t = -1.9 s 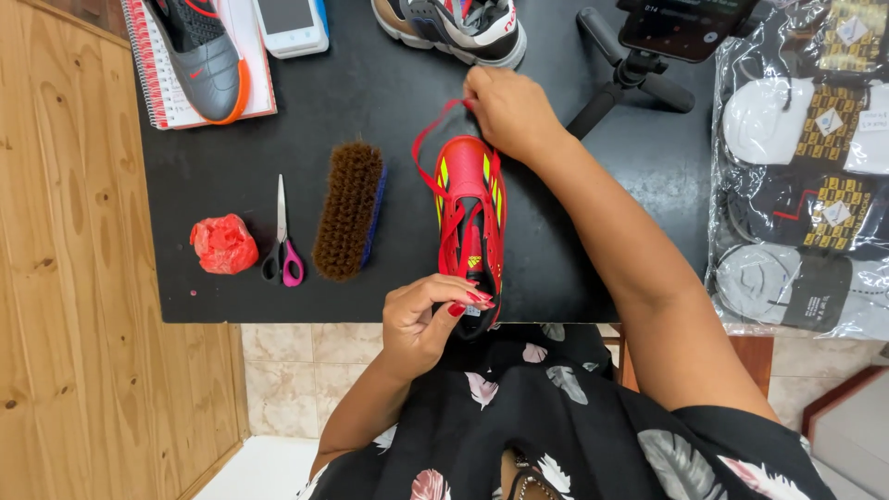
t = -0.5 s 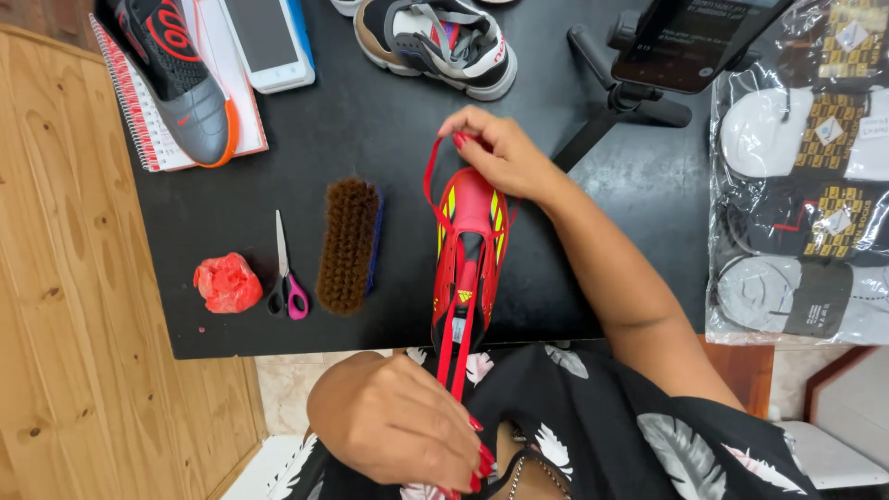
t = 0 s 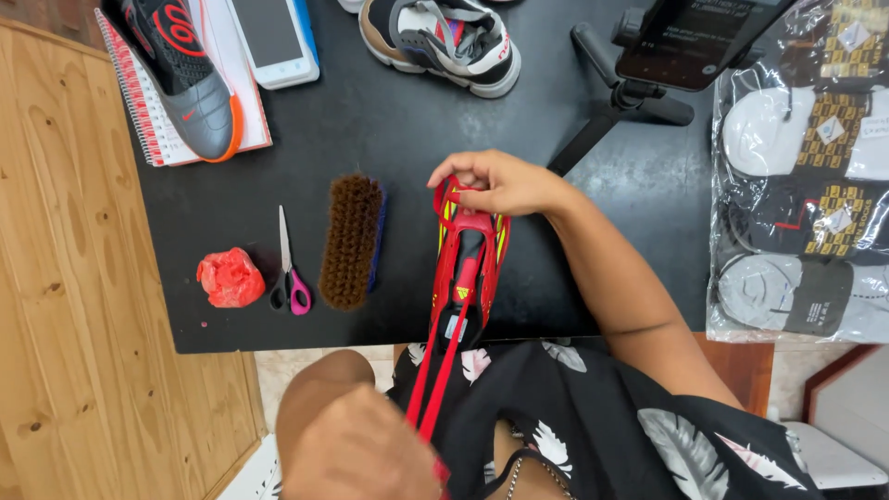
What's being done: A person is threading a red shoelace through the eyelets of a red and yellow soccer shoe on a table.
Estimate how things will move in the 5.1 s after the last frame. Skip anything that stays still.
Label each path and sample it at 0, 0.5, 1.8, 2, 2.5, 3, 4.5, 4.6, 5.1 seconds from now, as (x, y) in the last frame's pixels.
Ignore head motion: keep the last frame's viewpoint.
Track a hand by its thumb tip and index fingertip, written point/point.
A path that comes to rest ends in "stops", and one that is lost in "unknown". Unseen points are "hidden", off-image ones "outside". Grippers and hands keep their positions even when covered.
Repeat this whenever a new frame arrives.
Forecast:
red and yellow soccer shoe: (468, 264) (471, 264) (473, 266) (471, 267) (478, 261) (481, 258) (498, 302) stops
red shoelace: (444, 319) (448, 276) (459, 271) (466, 269) (476, 259) (482, 254) (476, 283) (482, 279) (495, 301)
left hand: outside (391, 325)/(414, 344) (441, 272)/(436, 272) (476, 293)/(442, 278) (486, 287)/(445, 280) (473, 277)/(444, 285) (480, 270)/(465, 291) (481, 272)/(468, 293) (495, 330)/(478, 350)
right hand: (457, 199)/(430, 192) (470, 194)/(448, 177) (611, 165)/(605, 164) (513, 202)/(505, 206) (505, 203)/(516, 223) (499, 200)/(508, 215) (488, 248)/(489, 259) (492, 245)/(487, 258) (495, 254)/(487, 268)

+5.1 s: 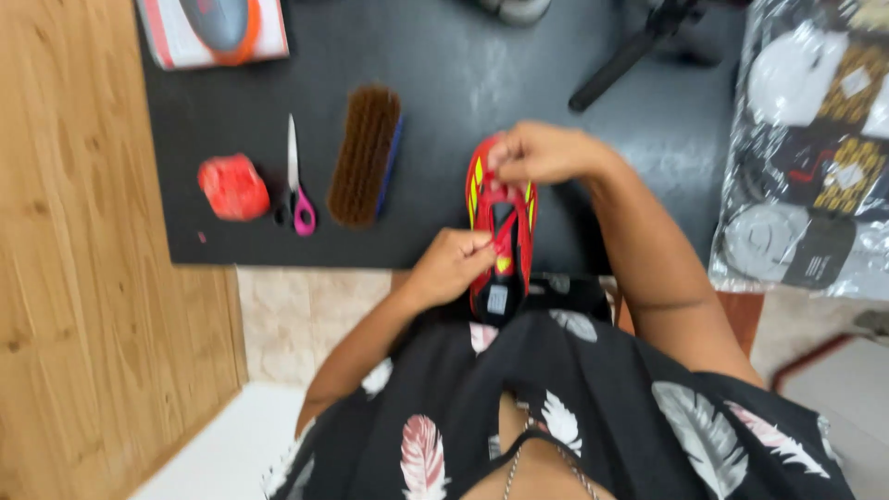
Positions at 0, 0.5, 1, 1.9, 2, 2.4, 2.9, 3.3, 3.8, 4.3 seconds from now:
left hand: (495, 251)/(477, 268) (492, 277)/(455, 287) (493, 283)/(455, 291) (504, 260)/(470, 268) (504, 260)/(469, 266) (503, 259)/(469, 267) (504, 258)/(466, 268) (505, 270)/(468, 280) (507, 275)/(467, 283) (501, 285)/(461, 296)
right hand: (502, 176)/(493, 190) (500, 176)/(502, 185) (509, 175)/(507, 180) (498, 196)/(513, 203) (498, 192)/(509, 204) (493, 188)/(512, 203) (498, 189)/(515, 204) (501, 187)/(514, 199) (491, 168)/(486, 179) (500, 178)/(484, 176)

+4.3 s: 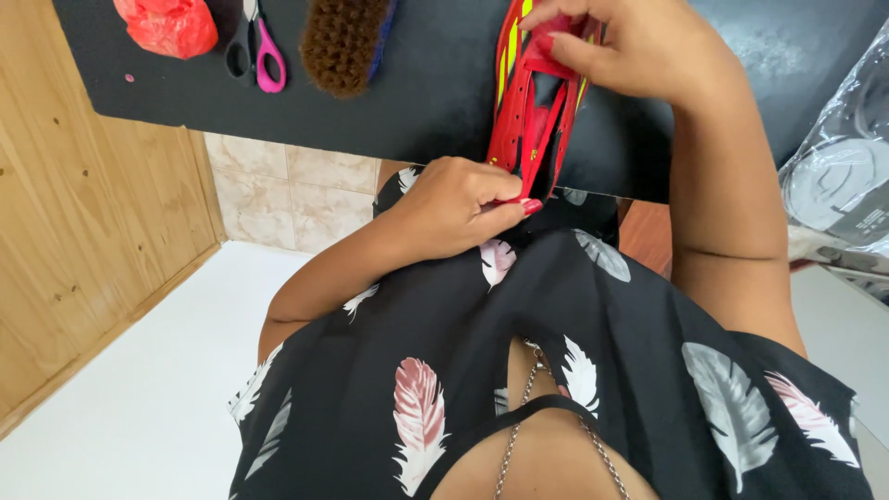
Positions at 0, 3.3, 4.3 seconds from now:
red and yellow soccer shoe: (533, 106) (547, 74) (546, 106)
red shoelace: (539, 122) outside (523, 40)
left hand: (533, 202)/(478, 209) outside (472, 25)/outside

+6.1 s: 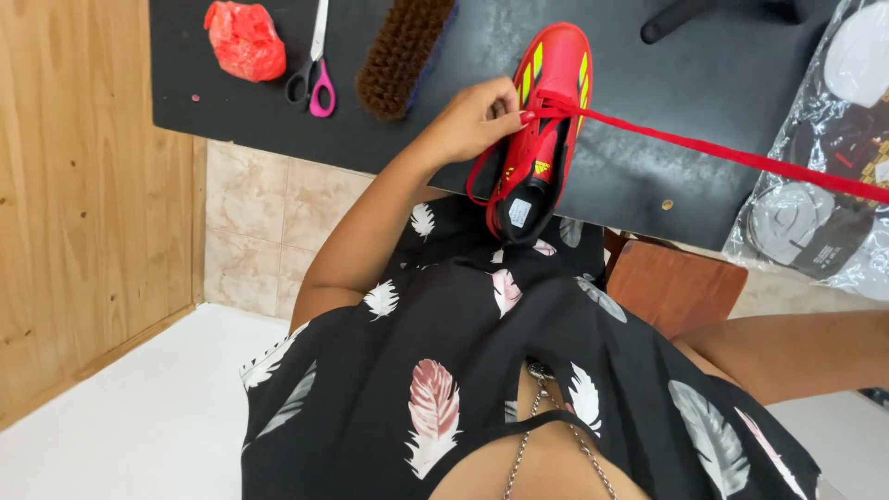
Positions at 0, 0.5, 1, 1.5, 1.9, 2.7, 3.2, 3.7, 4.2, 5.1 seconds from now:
red and yellow soccer shoe: (540, 133) (546, 137) (543, 145) (556, 148) (551, 151) (541, 145) stops
red shoelace: (611, 121) (578, 120) (579, 137) (573, 128) (559, 128) (565, 130) (557, 129) (558, 126) (557, 124) (492, 151)
left hand: (528, 116)/(507, 117) outside/(314, 30) (541, 138)/(538, 144) (550, 138)/(555, 129) (553, 141)/(556, 138) (549, 137)/(542, 145) (550, 135)/(549, 138) (551, 137)/(546, 142) (550, 139)/(543, 145) (291, 71)/(301, 74)

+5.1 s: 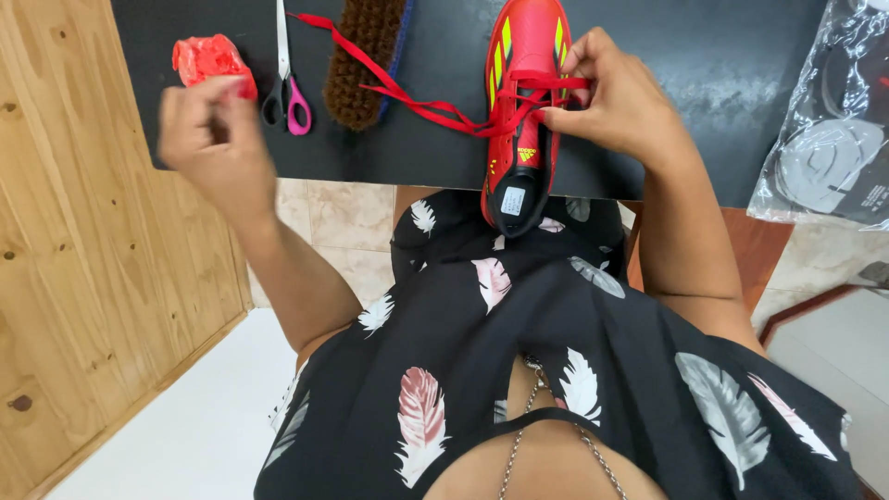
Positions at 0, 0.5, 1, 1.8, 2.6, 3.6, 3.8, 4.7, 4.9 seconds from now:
red and yellow soccer shoe: (525, 114) (528, 115) (523, 119) (521, 112) (512, 114) (512, 114) (509, 114) (501, 106) (500, 103)
red shoelace: (475, 125) (524, 92) (525, 88) (496, 92) (470, 162) (503, 108) (469, 104) (451, 80) (477, 76)
left hand: (242, 82)/(252, 84) (521, 108)/(487, 110) (527, 98)/(510, 109) (465, 86)/(452, 117) (419, 242)/(410, 236) (462, 142)/(452, 171) (378, 139)/(389, 169) (295, 96)/(299, 91) (474, 96)/(483, 86)
right hand: (547, 119)/(578, 75) (560, 83)/(571, 84) (555, 71)/(556, 58) (552, 101)/(563, 62) (532, 193)/(527, 195) (586, 121)/(589, 84) (546, 113)/(545, 84) (536, 74)/(544, 66) (531, 86)/(534, 80)

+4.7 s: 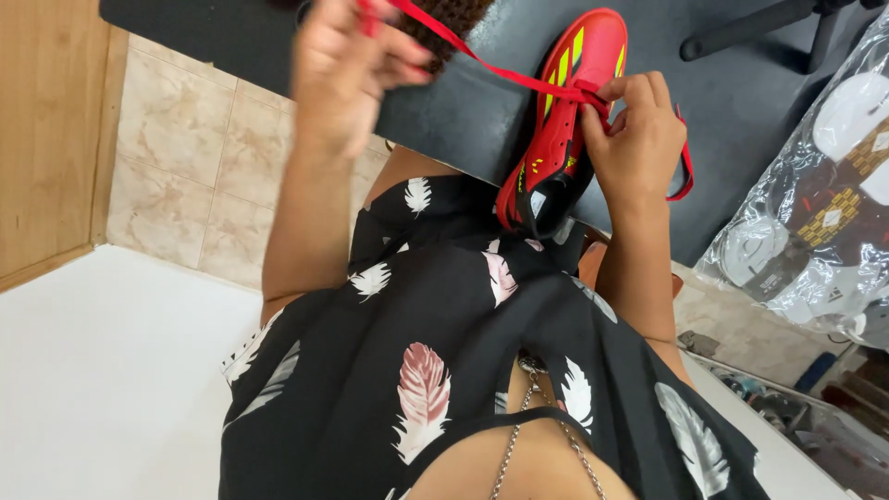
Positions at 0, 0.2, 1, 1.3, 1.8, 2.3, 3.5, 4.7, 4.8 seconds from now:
red and yellow soccer shoe: (561, 125) (562, 123) (564, 124) (570, 129) (567, 132) (573, 141) (584, 142) (568, 135) (568, 134)
red shoelace: (535, 83) (546, 89) (568, 80) (554, 88) (553, 87) (592, 139) (593, 127) (581, 132) (578, 132)
left hand: (387, 32)/(387, 28) (546, 106)/(554, 101) (554, 99)/(549, 98) (563, 105)/(557, 109) (563, 149)/(566, 103) (554, 147)/(553, 123) (540, 94)/(552, 89) (568, 142)/(531, 107) (556, 137)/(532, 101)
right hand: (590, 108)/(606, 105) (584, 117)/(592, 113) (573, 113)/(573, 107) (568, 119)/(569, 109) (571, 117)/(575, 120) (642, 202)/(646, 200) (622, 193)/(627, 164) (601, 158)/(601, 157) (603, 160)/(604, 158)

